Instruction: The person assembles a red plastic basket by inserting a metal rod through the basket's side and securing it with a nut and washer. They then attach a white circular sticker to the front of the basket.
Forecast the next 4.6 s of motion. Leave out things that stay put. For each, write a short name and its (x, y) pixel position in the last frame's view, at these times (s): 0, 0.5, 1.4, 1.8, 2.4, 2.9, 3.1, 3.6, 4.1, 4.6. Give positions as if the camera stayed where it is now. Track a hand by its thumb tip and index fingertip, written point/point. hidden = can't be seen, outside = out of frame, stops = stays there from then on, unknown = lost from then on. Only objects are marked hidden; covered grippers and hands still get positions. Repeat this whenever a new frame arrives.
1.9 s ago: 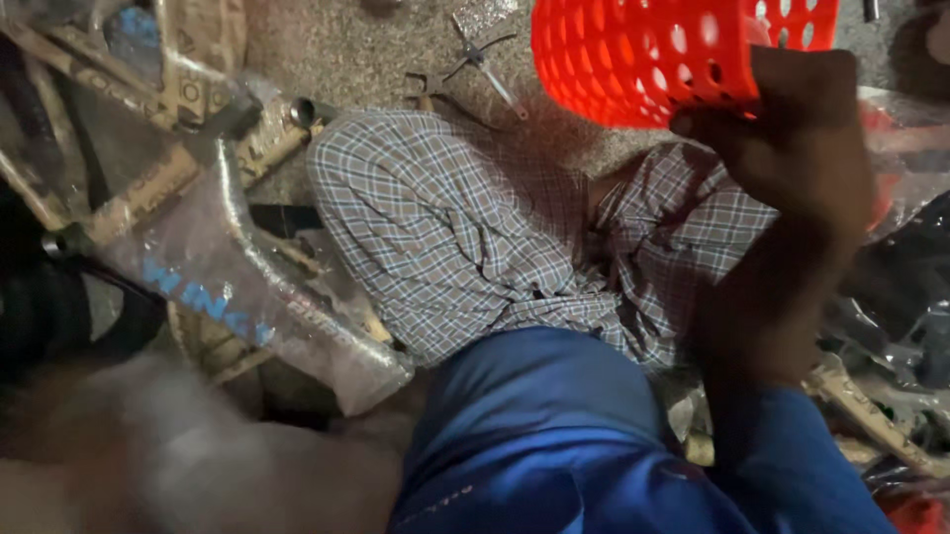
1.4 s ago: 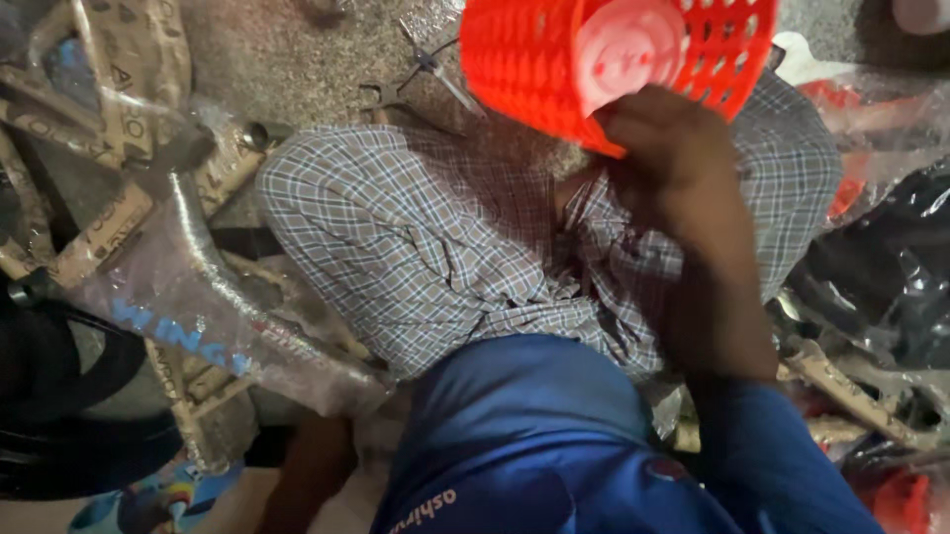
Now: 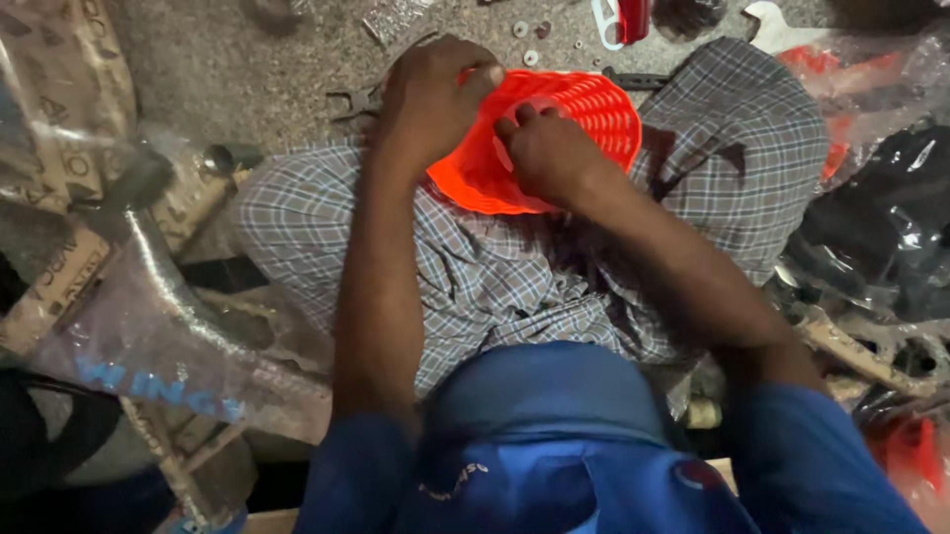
red perforated plastic basket: (534, 141) (544, 144) (533, 159) (508, 126) (524, 117) (518, 119) (515, 116) (510, 117) (518, 110) (493, 129)
white and red star disc: (527, 126) (537, 114) hidden hidden (639, 100) (589, 90) (589, 90) (589, 97) (582, 109) (552, 171)
left hand: (499, 72)/(492, 60) (508, 73)/(499, 55) (521, 85)/(533, 134) (540, 112)/(523, 142) (513, 87)/(520, 106) (501, 80)/(499, 129) (503, 79)/(500, 127) (512, 83)/(503, 132) (561, 132)/(537, 95) (530, 222)/(524, 181)
right hand: (519, 157)/(519, 136) (520, 154)/(530, 143) (495, 181)/(498, 147) (536, 232)/(522, 207) (698, 118)/(697, 58) (610, 131)/(643, 47) (611, 136)/(642, 58) (610, 140)/(647, 65) (608, 148)/(618, 78) (542, 191)/(603, 117)

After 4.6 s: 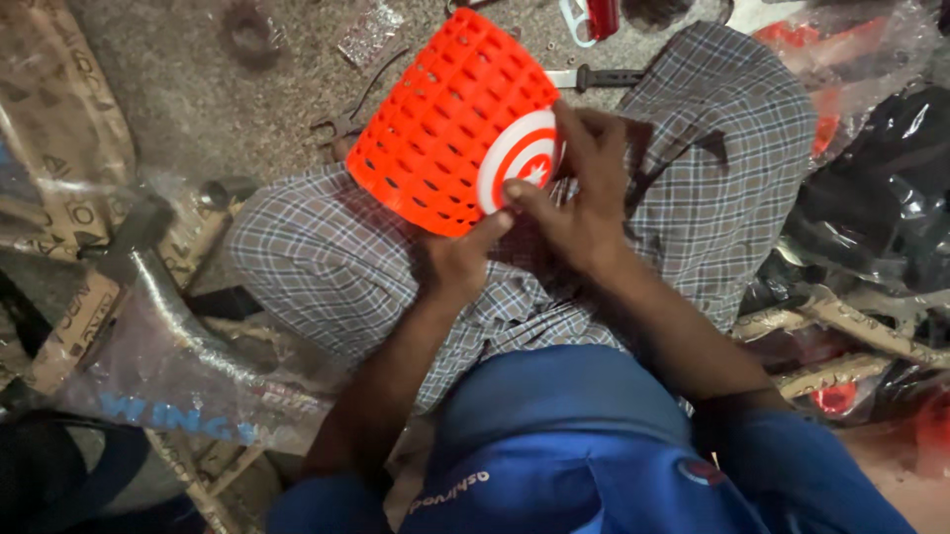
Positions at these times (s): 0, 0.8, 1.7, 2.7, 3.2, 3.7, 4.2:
white and red star disc: (520, 165) (503, 186) (497, 187) (511, 179) (504, 141) (506, 113) (510, 125)
left hand: (507, 218)/(495, 178) (481, 238)/(463, 177) (477, 235)/(456, 172) (493, 220)/(467, 162) (460, 187)/(466, 169) (481, 184)/(485, 172) (493, 197)/(494, 187)
right hand: (510, 187)/(562, 103) (496, 213)/(548, 145) (504, 206)/(544, 145) (550, 161)/(549, 92) (541, 112)/(541, 72) (501, 165)/(529, 67) (503, 179)/(509, 68)

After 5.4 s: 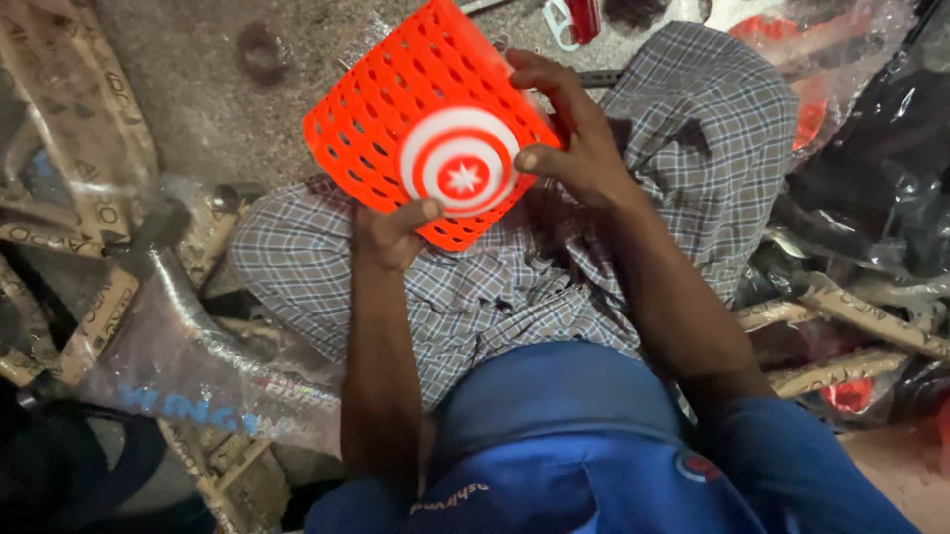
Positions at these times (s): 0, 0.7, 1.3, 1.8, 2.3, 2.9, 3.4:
red perforated plastic basket: (430, 131) (442, 113) (420, 128) (316, 41) outside outside outside
white and red star disc: (460, 163) (469, 185) (447, 159) hidden hidden hidden hidden
small metal bolt: (497, 51) (497, 51) (497, 51) (497, 51) (496, 45) (495, 37) (486, 28)
left hand: (436, 208)/(423, 140) (447, 222)/(449, 160) (437, 203)/(380, 152) outside outside (460, 20)/outside (450, 12)/outside
right hand: (513, 177)/(518, 73) (502, 192)/(521, 56) (568, 52)/(554, 10) (519, 20)/(527, 15) (474, 63)/(483, 56) outside/(473, 9) (462, 11)/outside

